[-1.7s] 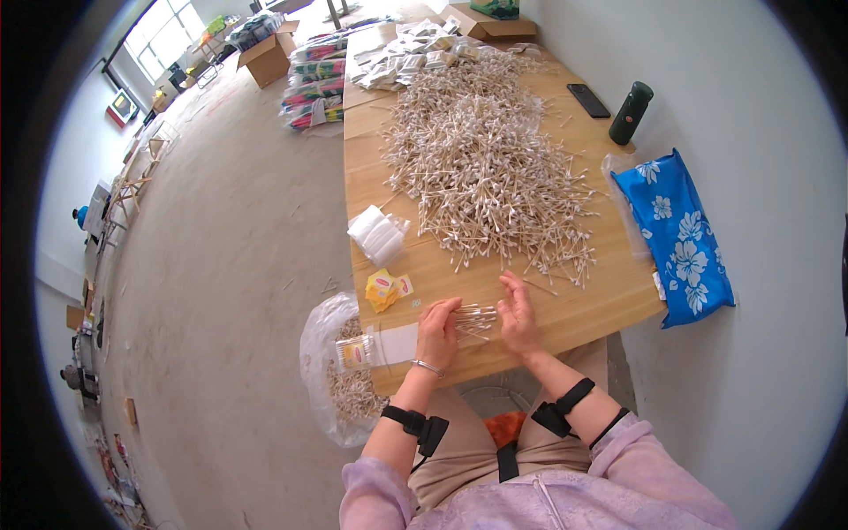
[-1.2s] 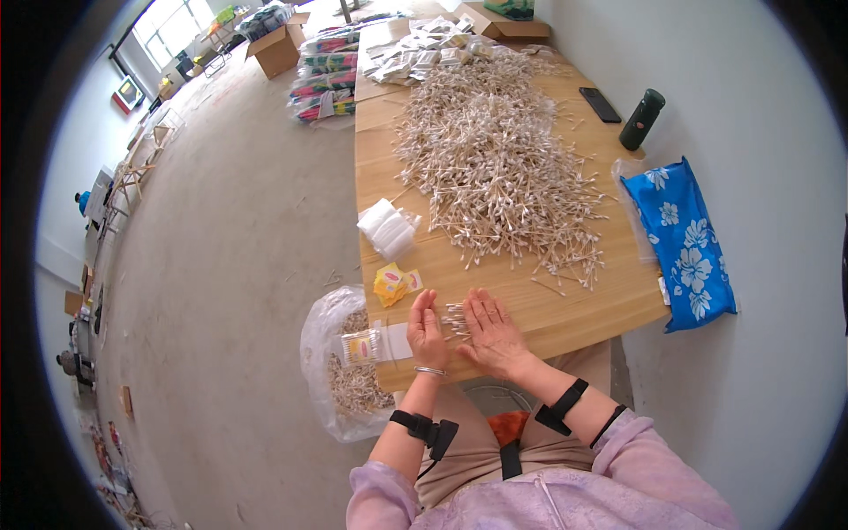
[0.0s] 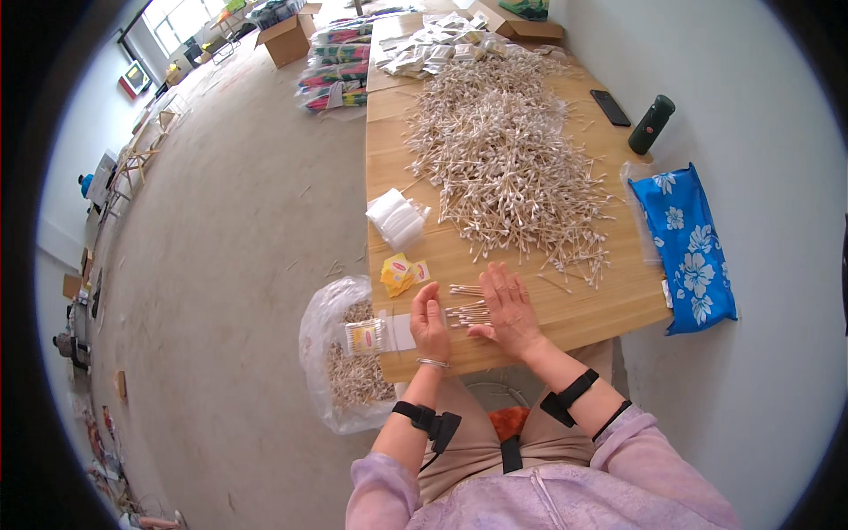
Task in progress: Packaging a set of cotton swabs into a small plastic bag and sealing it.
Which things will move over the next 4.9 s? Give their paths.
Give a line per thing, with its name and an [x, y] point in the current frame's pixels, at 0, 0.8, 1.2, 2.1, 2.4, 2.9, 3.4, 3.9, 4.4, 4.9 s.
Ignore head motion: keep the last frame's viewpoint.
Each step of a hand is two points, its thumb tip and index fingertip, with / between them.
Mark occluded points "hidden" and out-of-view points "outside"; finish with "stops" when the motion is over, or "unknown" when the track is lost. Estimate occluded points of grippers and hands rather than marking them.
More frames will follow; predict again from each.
right hand: [472, 335]/[483, 277] [459, 347]/[475, 292] [456, 342]/[470, 291] [486, 292]/[481, 272] [485, 301]/[481, 279] [486, 302]/[483, 281] [479, 335]/[480, 324] [497, 311]/[500, 305] [465, 359]/[472, 309] [474, 310]/[469, 282]

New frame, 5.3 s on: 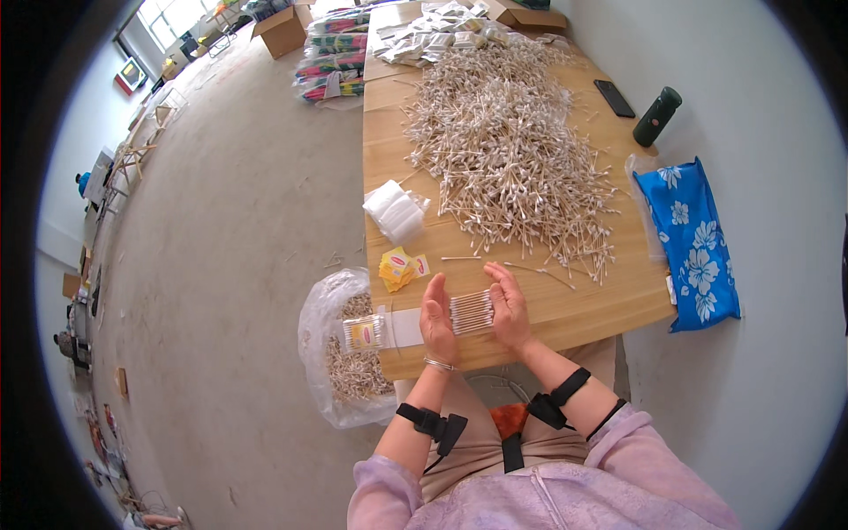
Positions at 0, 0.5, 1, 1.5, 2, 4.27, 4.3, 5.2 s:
left hand: [424, 300]/[433, 277] [424, 301]/[434, 277] [422, 300]/[433, 278] [424, 298]/[434, 279] [474, 364]/[465, 332] [473, 338]/[458, 307] [471, 339]/[458, 307] [462, 339]/[457, 300]
right hand: [487, 290]/[481, 273] [508, 295]/[502, 267] [498, 301]/[502, 268] [457, 352]/[473, 294] [460, 354]/[474, 293] [470, 342]/[473, 293] [469, 343]/[473, 293] unknown

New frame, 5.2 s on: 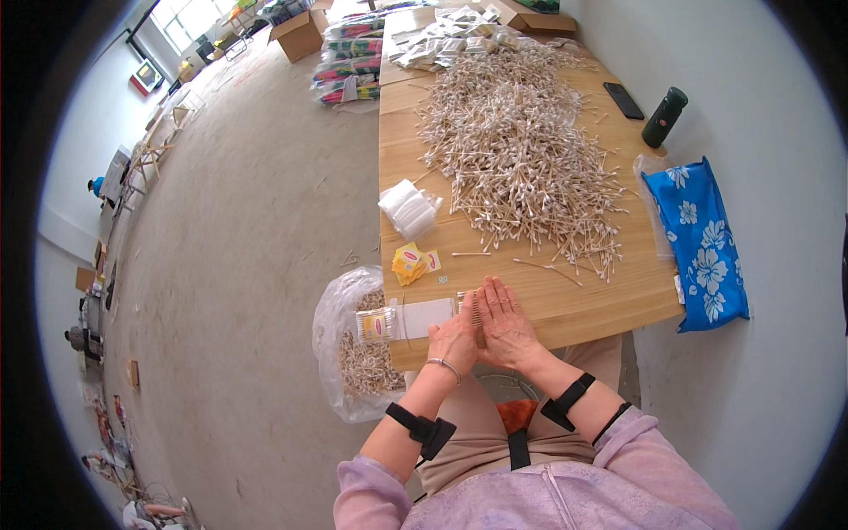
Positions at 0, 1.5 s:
small bunch of cotton swabs: [477, 309] [461, 320]
left hand: [472, 334]/[468, 296] [430, 303]/[437, 285]

